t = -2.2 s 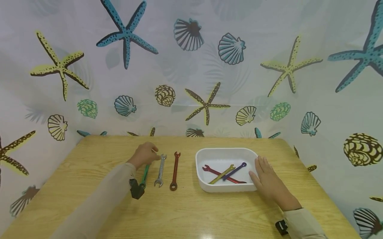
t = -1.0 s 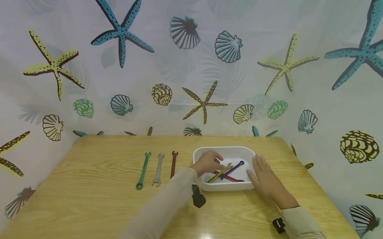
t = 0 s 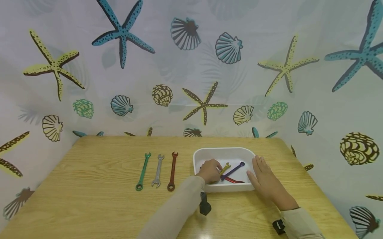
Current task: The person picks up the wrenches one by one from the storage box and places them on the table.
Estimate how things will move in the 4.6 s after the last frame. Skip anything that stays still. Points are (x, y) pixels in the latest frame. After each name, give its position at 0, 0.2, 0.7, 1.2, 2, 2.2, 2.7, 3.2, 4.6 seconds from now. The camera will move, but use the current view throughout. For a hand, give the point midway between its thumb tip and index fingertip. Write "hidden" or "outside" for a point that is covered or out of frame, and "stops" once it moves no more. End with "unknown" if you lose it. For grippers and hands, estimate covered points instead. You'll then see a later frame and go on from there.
gold wrench: (221, 173) (221, 172) (223, 173) (223, 172) (215, 160) (207, 154) (178, 154) (140, 163) (130, 171)
left hand: (219, 172) (219, 172) (220, 173) (220, 173) (217, 157) (210, 150) (182, 149) (147, 157) (135, 167)

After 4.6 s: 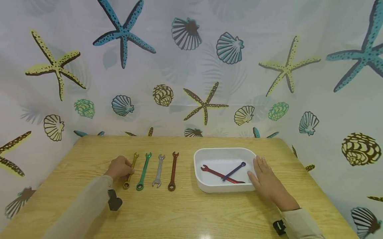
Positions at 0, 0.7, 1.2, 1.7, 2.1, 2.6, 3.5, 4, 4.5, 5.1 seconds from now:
left hand: (136, 167) (136, 170) (135, 170) (136, 168) (151, 151) (196, 147) (235, 165) (233, 169) (231, 169) (229, 170)

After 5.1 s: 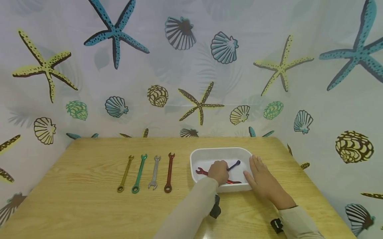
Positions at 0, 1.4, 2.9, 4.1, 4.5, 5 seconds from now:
purple wrench: (229, 169) (215, 157) (114, 172) stops
left hand: (225, 170) (215, 155) (120, 167) stops

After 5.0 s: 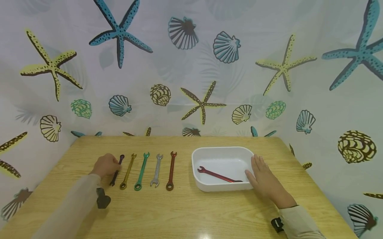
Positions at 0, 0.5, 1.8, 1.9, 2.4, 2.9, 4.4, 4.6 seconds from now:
left hand: (125, 166) (170, 147) (227, 171) (227, 171) (224, 175) (222, 175) (222, 176) (222, 173)

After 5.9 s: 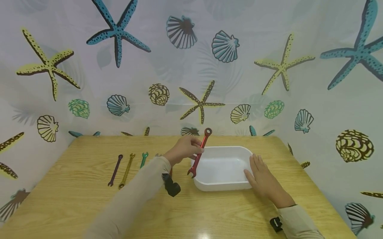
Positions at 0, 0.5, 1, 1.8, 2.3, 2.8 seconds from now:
red wrench: (200, 153) (164, 153) (121, 159) (102, 172) (102, 172) hidden
left hand: (203, 147) (170, 145) (130, 151) (111, 165) (111, 165) unknown

